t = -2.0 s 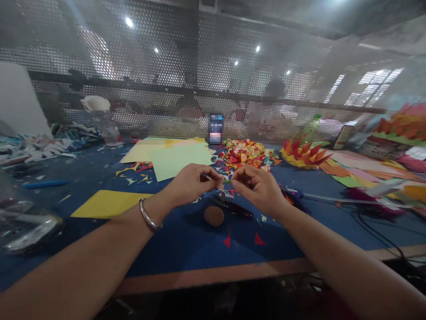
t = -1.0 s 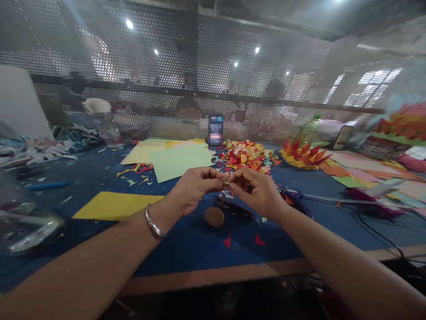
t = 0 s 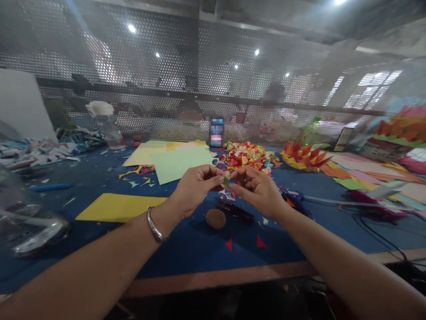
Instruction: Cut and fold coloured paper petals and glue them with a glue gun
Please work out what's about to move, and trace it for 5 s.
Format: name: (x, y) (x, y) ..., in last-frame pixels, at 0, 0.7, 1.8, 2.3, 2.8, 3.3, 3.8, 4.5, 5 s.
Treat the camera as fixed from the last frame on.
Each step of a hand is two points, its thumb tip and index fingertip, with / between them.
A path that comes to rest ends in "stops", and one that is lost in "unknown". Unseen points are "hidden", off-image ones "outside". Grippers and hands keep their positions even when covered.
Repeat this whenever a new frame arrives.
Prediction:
left hand: (231, 178)/(226, 178) (231, 180)/(229, 179) (235, 183)/(222, 179) (236, 185)/(221, 181) (233, 183)/(219, 174) (234, 184)/(217, 176) (233, 187)/(219, 181) (231, 186)/(221, 177) (234, 191)/(230, 177)
right hand: (229, 188)/(231, 181) (232, 184)/(234, 185) (234, 181)/(237, 183) (234, 181)/(237, 184) (232, 183)/(237, 185) (232, 186)/(235, 186) (234, 186)/(238, 188) (235, 182)/(235, 187) (236, 179)/(236, 186)

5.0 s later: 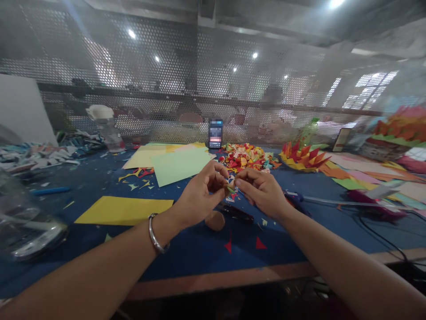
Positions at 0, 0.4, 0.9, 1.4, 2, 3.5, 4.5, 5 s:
small light green paper petal: (230, 187) (231, 187) (218, 168) (214, 167) (220, 174) (218, 170) (223, 174) (222, 174)
blue glue gun: (294, 199) (294, 199) (294, 199) (294, 199) (297, 190) (264, 177) (261, 181) (261, 181)
left hand: (233, 192)/(228, 178) (230, 190)/(233, 183) (216, 173)/(218, 169) (213, 174)/(211, 171) (216, 181)/(216, 178) (215, 177)/(214, 176) (219, 179)/(217, 175) (221, 178)/(220, 170)
right hand: (234, 180)/(235, 187) (233, 185)/(233, 187) (242, 186)/(245, 188) (296, 209)/(303, 208) (302, 203)/(306, 205) (254, 187)/(255, 197) (253, 192)/(262, 212) (253, 192)/(263, 213)

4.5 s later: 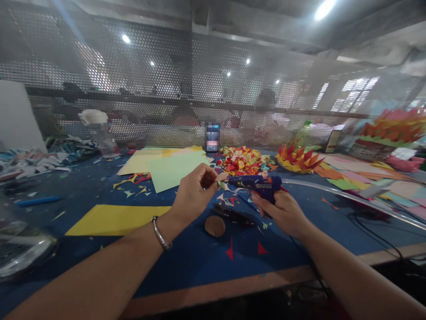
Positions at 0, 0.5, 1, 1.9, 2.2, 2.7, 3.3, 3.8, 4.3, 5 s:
small light green paper petal: (222, 179) (221, 179) (222, 179) (221, 180) (221, 178) (222, 185) (224, 187) stops
blue glue gun: (261, 185) (261, 185) (261, 184) (263, 185) (263, 183) (264, 190) (249, 200) (242, 210) stops
left hand: (218, 183)/(216, 180) (220, 183)/(218, 175) (221, 183)/(221, 181) (219, 184)/(220, 179) (220, 182)/(218, 179) (223, 192)/(220, 185) (226, 193)/(222, 187) (226, 195)/(222, 185) (227, 190)/(225, 189) (226, 191)/(224, 190)
right hand: (252, 196)/(262, 215) (253, 196)/(263, 216) (253, 196)/(264, 215) (254, 195)/(265, 214) (253, 193)/(263, 207) (260, 197)/(269, 207) (250, 196)/(253, 197) (227, 191)/(228, 197) stops

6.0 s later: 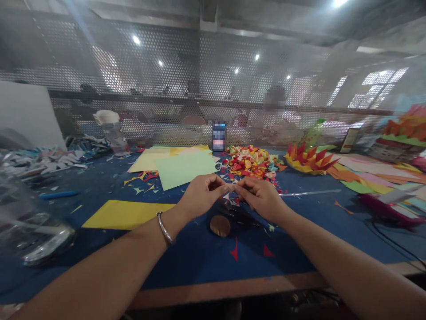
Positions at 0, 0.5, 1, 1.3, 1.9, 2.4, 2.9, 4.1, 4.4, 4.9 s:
left hand: (232, 187)/(226, 192) (230, 185)/(228, 189) (231, 184)/(230, 187) (230, 184)/(230, 187) (231, 180)/(230, 187) (231, 180)/(229, 183) (232, 182)/(230, 186) (231, 190)/(232, 192) (231, 188)/(232, 186) (232, 189)/(234, 182)

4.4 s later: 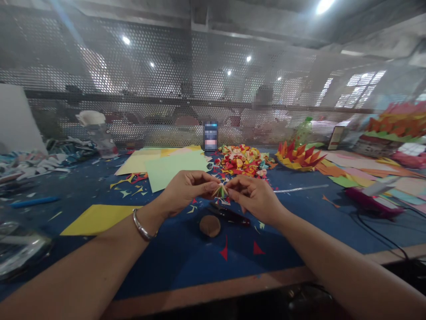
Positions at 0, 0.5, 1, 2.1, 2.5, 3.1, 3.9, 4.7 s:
small light green paper petal: (222, 190) (221, 191) (224, 189) (214, 181) (215, 183) (206, 177) (212, 182) (215, 190)
blue glue gun: (237, 210) (237, 210) (237, 210) (237, 210) (253, 201) (270, 189) (275, 172) (255, 186)
left hand: (219, 186)/(221, 185) (220, 187)/(223, 181) (222, 191)/(224, 181) (211, 181)/(210, 182) (211, 181)/(212, 182) (206, 177)/(203, 172) (212, 182)/(207, 182) (214, 188)/(209, 187)
right hand: (226, 192)/(224, 191) (227, 192)/(225, 193) (227, 192)/(226, 193) (254, 185)/(258, 191) (262, 208)/(272, 209) (272, 193)/(277, 198) (277, 181)/(266, 188) (248, 199)/(263, 217)

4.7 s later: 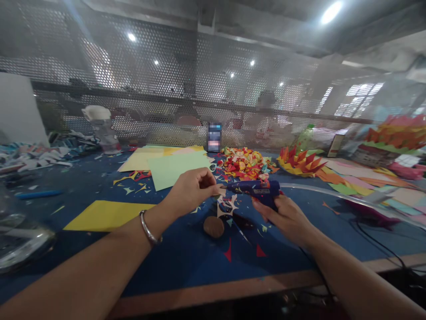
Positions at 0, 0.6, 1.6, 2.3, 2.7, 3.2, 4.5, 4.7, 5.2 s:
blue glue gun: (261, 189) (259, 191) (259, 194) (260, 194) (260, 195) (265, 192) (250, 213) stops
left hand: (220, 189)/(215, 188) (218, 192)/(217, 192) (219, 195)/(217, 194) (220, 195)/(218, 195) (220, 196)/(218, 195) (219, 196)/(219, 196) (222, 186)/(219, 187) stops
right hand: (254, 202)/(267, 220) (253, 204)/(266, 220) (254, 205)/(270, 222) (254, 205)/(271, 223) (255, 207)/(273, 223) (257, 203)/(270, 220) (232, 195)/(233, 197) stops

